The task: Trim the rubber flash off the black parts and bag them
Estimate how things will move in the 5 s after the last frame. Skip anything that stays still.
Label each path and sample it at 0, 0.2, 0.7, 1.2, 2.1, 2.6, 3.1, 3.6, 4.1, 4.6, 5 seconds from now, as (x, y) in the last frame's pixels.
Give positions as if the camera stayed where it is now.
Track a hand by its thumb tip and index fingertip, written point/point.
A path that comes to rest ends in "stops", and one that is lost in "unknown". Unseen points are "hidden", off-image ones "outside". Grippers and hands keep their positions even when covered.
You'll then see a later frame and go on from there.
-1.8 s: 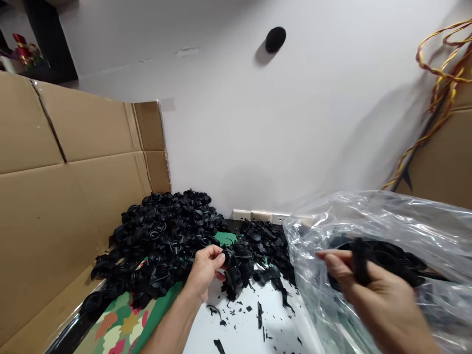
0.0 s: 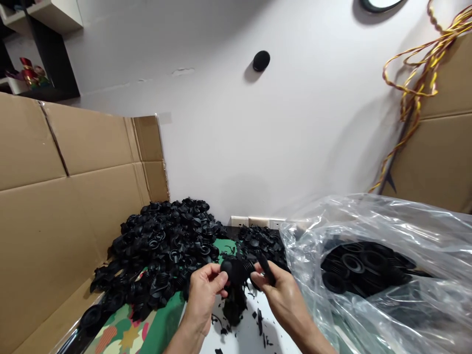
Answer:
black-handled trimming tool: (266, 269) (267, 268) (254, 249) (249, 275) (234, 296) (251, 267) (261, 289) (261, 293) (252, 279) (261, 250) (261, 278)
black ribbed rubber boot: (234, 271) (234, 270) (235, 269) (233, 284) (224, 296) (230, 300) (223, 294) (235, 295) (231, 295) (228, 305) (229, 304)
cluster of black rubber parts with flash: (237, 300) (245, 301) (240, 301) (246, 307) (238, 316) (246, 285) (250, 309) stops
left hand: (233, 270)/(231, 276) (230, 275)/(225, 272) (235, 271)/(236, 270) (240, 291)/(240, 288) (238, 302)/(230, 299) (231, 294)/(228, 312) (222, 284)/(223, 297) (239, 289)/(247, 300) (237, 284)/(232, 306) (232, 304)/(235, 319) (228, 298)/(232, 309)
right hand: (252, 271)/(252, 277) (259, 266)/(253, 268) (247, 249)/(243, 251) (241, 280)/(238, 282) (245, 304)/(241, 302) (253, 284)/(255, 282) (246, 291)/(246, 296) (248, 295)/(244, 290) (241, 274)/(244, 293) (254, 250)/(258, 261) (251, 276)/(258, 290)

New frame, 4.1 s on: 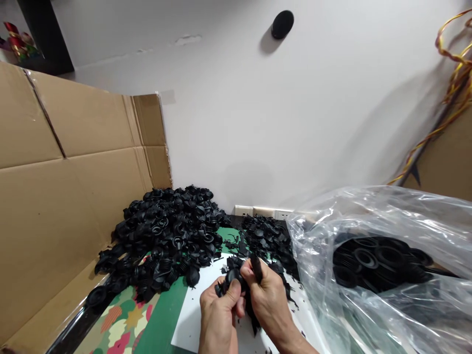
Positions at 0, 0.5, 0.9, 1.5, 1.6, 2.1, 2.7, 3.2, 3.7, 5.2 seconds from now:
black-handled trimming tool: (257, 268) (267, 240) (266, 267) (255, 294) (257, 293) (249, 293) (256, 298) (258, 285) (284, 259) (273, 288)
black ribbed rubber boot: (235, 284) (232, 294) (233, 293) (234, 300) (236, 301) (242, 305) (240, 310) (243, 305) (244, 305) (247, 296)
left hand: (241, 274)/(235, 294) (236, 294)/(238, 307) (232, 287)/(235, 297) (243, 304)/(236, 313) (240, 306)/(240, 314) (245, 314)/(255, 334) (241, 312)/(244, 325) (237, 304)/(243, 325) (246, 307)/(244, 325) (248, 306)/(243, 285)
right hand: (245, 264)/(248, 282) (260, 239)/(264, 251) (256, 265)/(262, 279) (247, 298)/(251, 302) (247, 292)/(253, 306) (252, 284)/(257, 291) (245, 295)/(248, 306) (245, 283)/(252, 300) (273, 259)/(275, 266) (251, 286)/(258, 302)

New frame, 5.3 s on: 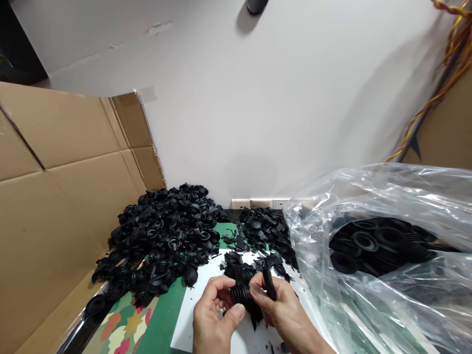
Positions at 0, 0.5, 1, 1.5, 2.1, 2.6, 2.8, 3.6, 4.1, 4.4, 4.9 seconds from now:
black-handled trimming tool: (269, 283) (275, 271) (272, 282) (296, 270) (271, 281) (261, 286) (267, 283) (252, 297) (243, 299) (263, 288) (278, 276)
black ribbed rubber boot: (240, 294) (232, 297) (216, 287) (219, 290) (230, 298) (244, 299) (240, 294) (241, 302) (241, 306) (243, 296) (239, 292)
left hand: (242, 304)/(234, 284) (228, 291)/(229, 282) (213, 284)/(215, 271) (215, 287)/(217, 273) (226, 293)/(228, 285) (237, 295)/(237, 291) (234, 290)/(234, 289) (240, 290)/(231, 286) (245, 301)/(239, 289) (238, 286)/(233, 285) (234, 285)/(229, 285)
right hand: (245, 283)/(255, 297) (255, 269)/(263, 284) (257, 274)/(271, 293) (278, 259)/(276, 266) (251, 280)/(251, 286) (247, 286)/(247, 294) (249, 285)/(250, 296) (250, 297)/(249, 316) (256, 304)/(250, 308) (256, 290)/(256, 300) (259, 273)/(262, 288)

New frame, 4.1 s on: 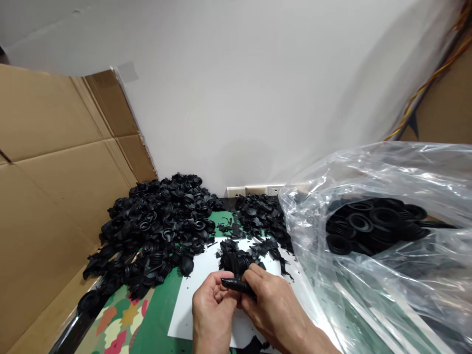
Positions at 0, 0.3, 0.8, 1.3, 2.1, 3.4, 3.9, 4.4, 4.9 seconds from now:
black-handled trimming tool: (238, 286) (257, 276) (272, 262) (248, 285) (252, 276) (247, 284) (236, 288) (268, 264) (248, 283)
black ribbed rubber boot: (236, 294) (237, 284) (234, 280) (235, 287) (236, 282) (235, 287) (235, 293) (237, 282) (236, 287)
left hand: (240, 289)/(233, 278) (232, 275)/(228, 274) (228, 274)/(223, 274) (232, 277)/(226, 275) (234, 276)/(227, 274) (233, 279)/(226, 274) (236, 292)/(228, 276) (230, 275)/(225, 273) (232, 278)/(227, 272)
right hand: (251, 290)/(245, 295) (250, 278)/(251, 287) (253, 261)/(257, 276) (243, 279)/(243, 299) (247, 280)/(246, 290) (246, 283)/(243, 297) (251, 292)/(241, 294) (259, 267)/(260, 276) (248, 285)/(245, 298)

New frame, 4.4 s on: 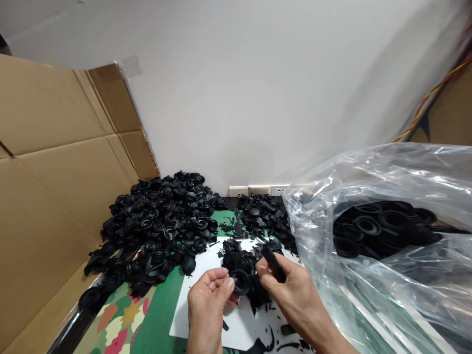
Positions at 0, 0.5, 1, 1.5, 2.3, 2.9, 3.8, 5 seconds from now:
black-handled trimming tool: (274, 265) (252, 283) (244, 287) (283, 258) (263, 275) (250, 282) (276, 263) (244, 289)
black ribbed rubber boot: (240, 282) (240, 287) (239, 293) (240, 282) (236, 282) (239, 288) (239, 281) (238, 291)
left hand: (234, 275)/(228, 272) (236, 277)/(230, 272) (242, 286)/(234, 275) (235, 274)/(228, 272) (233, 275)/(226, 273) (238, 279)/(231, 275) (233, 274)/(227, 273) (239, 288)/(232, 274)
right hand: (264, 268)/(264, 276) (252, 285)/(249, 299) (257, 292)/(247, 298) (268, 261)/(267, 270) (251, 273)/(254, 291) (250, 282)/(247, 297) (264, 258)/(272, 275) (256, 292)/(243, 293)

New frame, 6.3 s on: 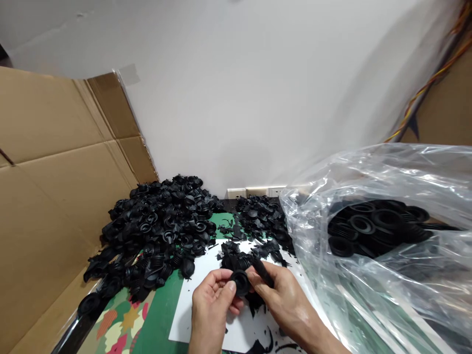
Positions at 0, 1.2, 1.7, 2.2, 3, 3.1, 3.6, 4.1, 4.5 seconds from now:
black-handled trimming tool: (263, 272) (264, 272) (260, 273) (255, 276) (287, 251) (292, 254) (276, 281) (272, 283) (270, 287)
black ribbed rubber boot: (240, 284) (239, 286) (234, 288) (238, 295) (234, 290) (234, 290) (230, 285) stops
left hand: (238, 278)/(234, 276) (243, 286)/(236, 276) (235, 283)/(232, 282) (239, 290)/(235, 285) (232, 286)/(230, 286) (233, 285)/(230, 285) (229, 282)/(227, 280) stops
right hand: (249, 272)/(252, 287) (249, 281)/(248, 290) (241, 282)/(243, 294) (242, 292)/(251, 293) (271, 250)/(260, 255) (276, 252)/(258, 256) (247, 279)/(241, 276) (242, 283)/(240, 281) (241, 287)/(238, 285)

